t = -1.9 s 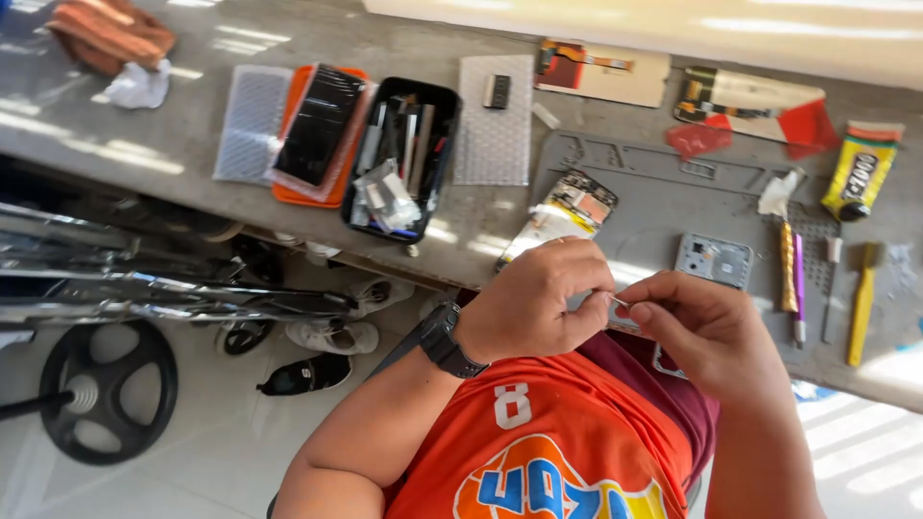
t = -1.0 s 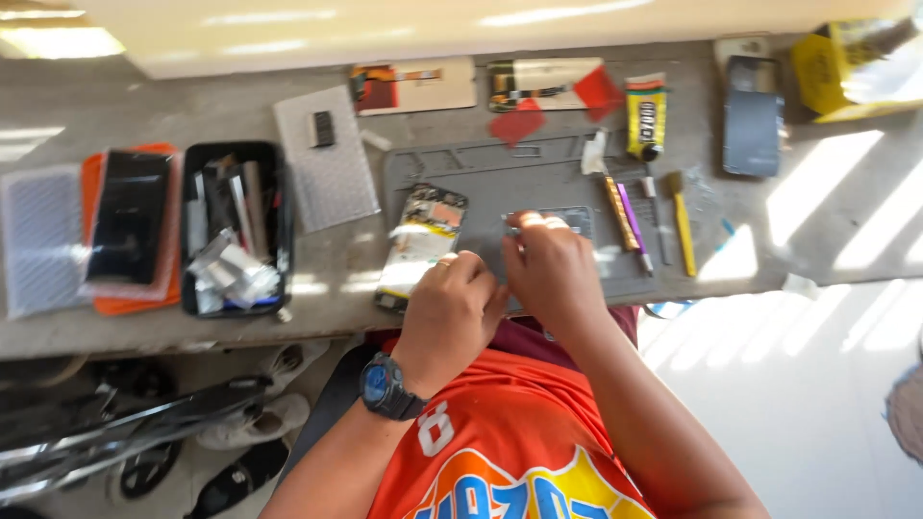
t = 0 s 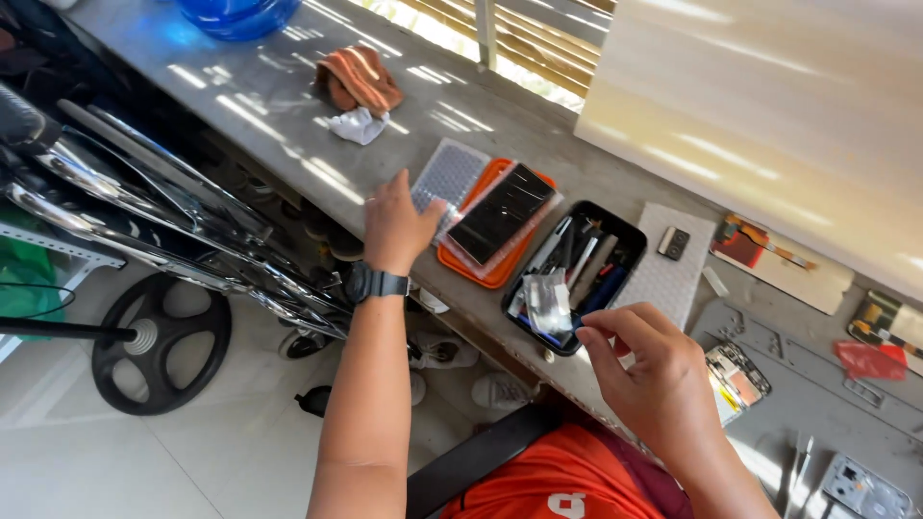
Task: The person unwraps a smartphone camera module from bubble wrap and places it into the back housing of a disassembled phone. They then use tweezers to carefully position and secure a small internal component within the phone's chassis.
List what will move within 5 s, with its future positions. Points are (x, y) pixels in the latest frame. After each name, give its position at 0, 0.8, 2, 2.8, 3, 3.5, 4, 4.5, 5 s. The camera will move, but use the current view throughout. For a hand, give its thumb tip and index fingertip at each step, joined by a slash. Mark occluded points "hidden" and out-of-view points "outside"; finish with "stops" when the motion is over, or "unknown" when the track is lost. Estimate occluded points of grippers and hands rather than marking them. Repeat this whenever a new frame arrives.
bubble wrap sleeve: (448, 179) (597, 294) (624, 372) (619, 377) (621, 377) (612, 367) (610, 268) (628, 248) (661, 242)
glossy dark blue smartphone: hidden hidden (764, 353) (756, 349) (755, 348) (743, 346) (727, 331) (718, 335) (738, 340)
left hand: (444, 200)/(404, 170) (540, 268)/(638, 319) (601, 351)/(657, 417) (600, 359)/(654, 413) (600, 356)/(654, 410) (582, 310)/(648, 394) (599, 352)/(636, 294) (625, 299)/(633, 304) (627, 267)/(654, 250)
right hand: (586, 336)/(583, 328) (669, 275)/(667, 231) (883, 348)/(880, 357) (867, 348)/(842, 341) (853, 341)/(827, 339) (826, 340)/(812, 338) (793, 363)/(804, 322) (775, 374)/(791, 338) (770, 397)/(798, 372)

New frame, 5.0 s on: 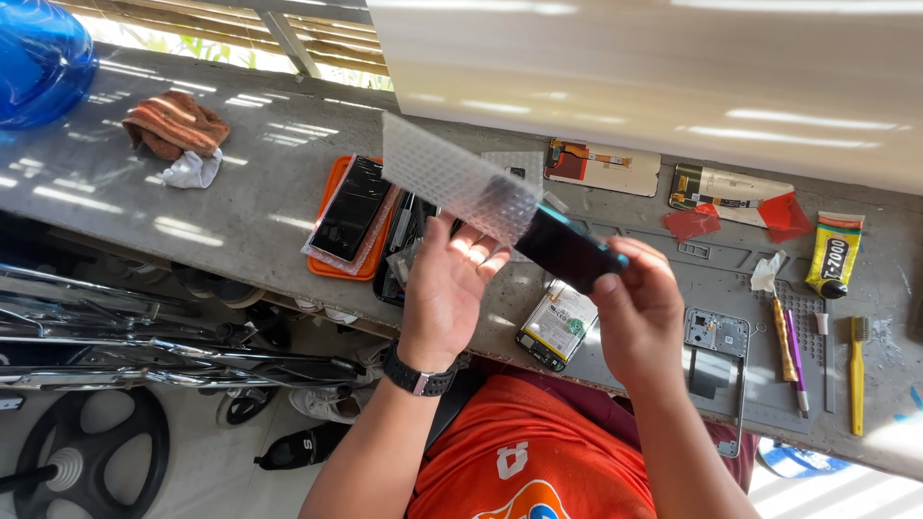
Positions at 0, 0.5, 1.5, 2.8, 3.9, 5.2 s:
bubble wrap sleeve: (461, 180) (409, 189) (397, 249) (304, 210) (304, 210) hidden
glossy dark blue smartphone: (555, 242) (486, 290) hidden hidden hidden hidden
metal tweezers: (662, 340) (662, 340) (662, 340) (662, 340) (658, 326) (795, 367)
left hand: (428, 211)/(469, 190) (419, 211)/(478, 183) (424, 289)/(447, 249) (524, 288)/(531, 279) (660, 348)/(645, 333) (727, 383)/(730, 364)
right hand: (603, 281)/(616, 252) (512, 344)/(531, 302) (499, 322)/(515, 299) (684, 330)/(678, 332) (739, 369)/(732, 364) (784, 363)/(783, 354)

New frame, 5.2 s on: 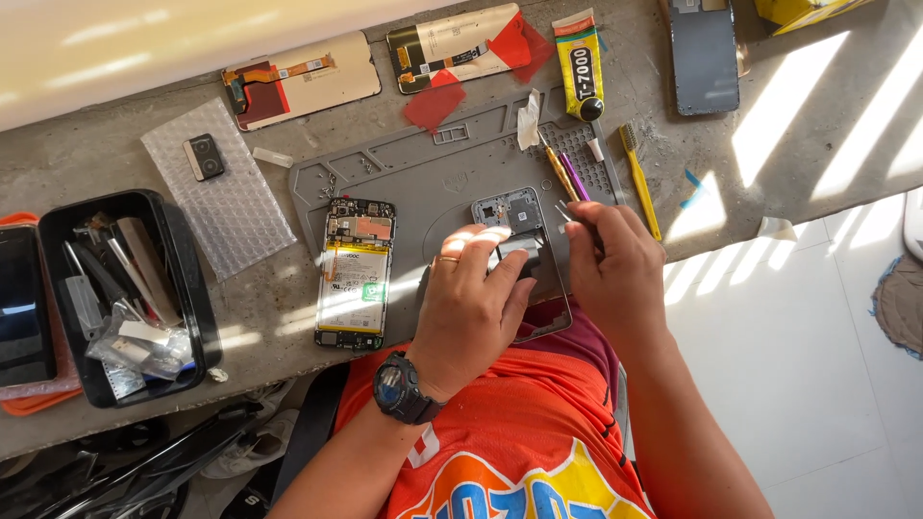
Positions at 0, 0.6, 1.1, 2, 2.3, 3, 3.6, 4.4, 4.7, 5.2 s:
grey phone housing frame: (522, 262) (525, 264) (513, 273) (514, 272) (515, 272) (515, 272) (515, 273) (515, 273) (516, 273) (497, 272)
metal tweezers: (580, 226) (563, 211) (521, 214) hidden hidden hidden hidden hidden hidden (512, 214)
left hand: (531, 275)/(526, 253) (503, 245)/(500, 190) (495, 258)/(486, 218) (496, 255)/(485, 215) (497, 256)/(486, 216) (495, 257)/(486, 214) (497, 255)/(486, 215) (495, 257)/(486, 214) (497, 259)/(487, 214) (479, 251)/(472, 194)
right hand: (576, 220)/(573, 210) (561, 218)/(560, 208) (531, 221)/(523, 209) (522, 217)/(514, 206) stops

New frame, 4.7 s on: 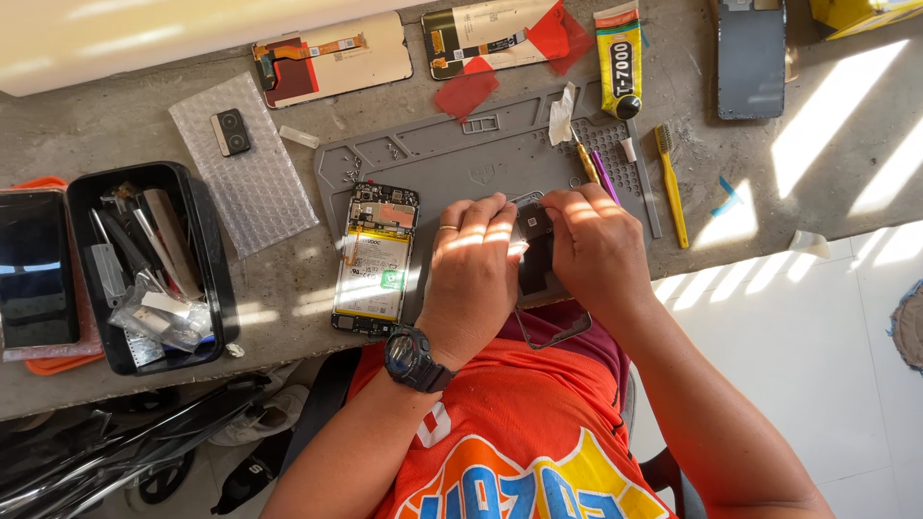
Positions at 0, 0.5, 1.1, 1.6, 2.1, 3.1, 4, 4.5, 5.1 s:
grey phone housing frame: (537, 270) (518, 267) (488, 257) (483, 248) (492, 230) (499, 228) (482, 257) (486, 246) (485, 247)
metal tweezers: hidden (541, 211) (500, 210) (586, 203) (699, 234) (688, 218) (553, 200) (507, 202) (502, 190)
blue plastic film scrap: (727, 195) (727, 195) (727, 195) (727, 195) (727, 187) hidden (652, 54) stops
left hand: (518, 254)/(512, 208) (502, 245)/(500, 187) (471, 221)/(475, 177) (477, 206)/(476, 224) (610, 233)/(569, 257) (617, 248)/(586, 269) (466, 270)/(456, 265) (508, 266)/(490, 226) (506, 264)/(494, 225)
right hand: (552, 207)/(544, 200) (551, 212)/(540, 205) (506, 210)/(498, 207) (554, 213)/(550, 187) (738, 230)/(731, 219) (741, 225)/(722, 214) (545, 201)/(521, 173) (524, 206)/(506, 192) (524, 202)/(500, 186)

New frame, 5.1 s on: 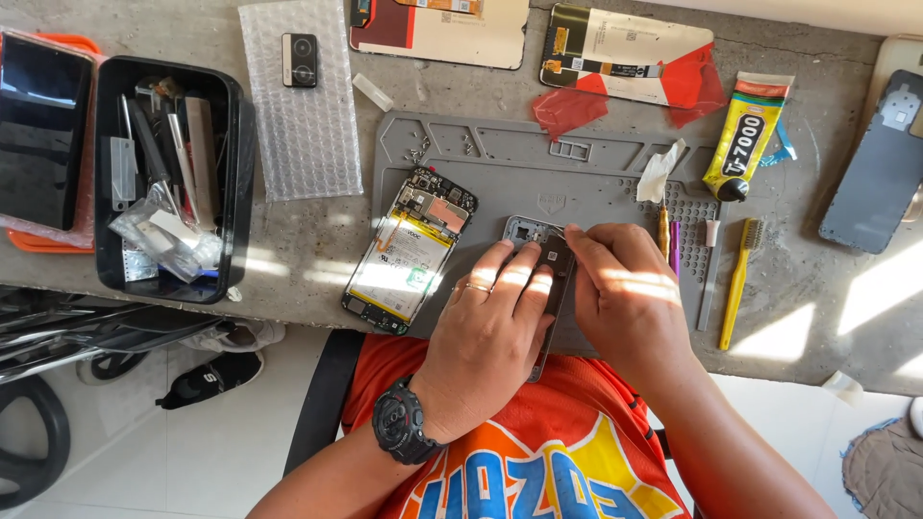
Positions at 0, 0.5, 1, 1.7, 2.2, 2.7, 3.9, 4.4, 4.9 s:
grey phone housing frame: (531, 288) (531, 291) (529, 290) (530, 292) (528, 293) (534, 289) (533, 302) (545, 303) (528, 291)
metal tweezers: (568, 234) hidden hidden hidden hidden hidden hidden hidden (654, 340)
left hand: (546, 313)/(549, 271) (545, 317)/(548, 272) (544, 316)/(548, 273) (544, 316)/(548, 274) (542, 317)/(546, 274) (545, 316)/(549, 277) (526, 286)/(531, 253) (534, 279)/(534, 259) (523, 265)/(518, 265)
right hand: (586, 254)/(569, 229) (600, 245)/(569, 230) (594, 255)/(570, 230) (601, 242)/(575, 233) (591, 243)/(571, 232) (572, 254)/(566, 238) (557, 258)/(555, 260) (590, 267)/(585, 281) (634, 337)/(624, 323)

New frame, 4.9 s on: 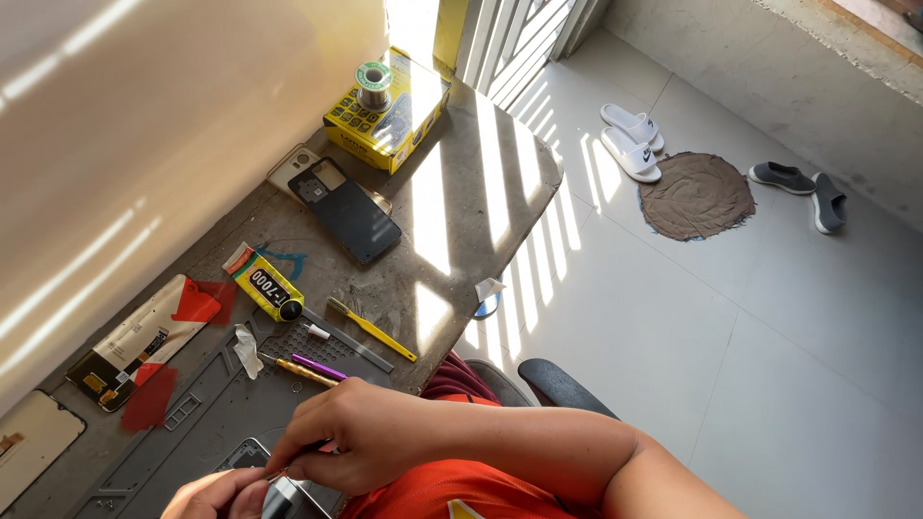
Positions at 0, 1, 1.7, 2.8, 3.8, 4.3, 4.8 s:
metal tweezers: (306, 451) outside outside outside hidden hidden (531, 446)
left hand: (264, 481)/(274, 478) outside outside outside (635, 462)/(630, 436) (552, 391)/(555, 372) (510, 488)/(516, 468)
right hand: (286, 472)/(269, 475) outside outside outside (686, 518)/(663, 492) (609, 399)/(603, 392) (520, 456)/(506, 445)

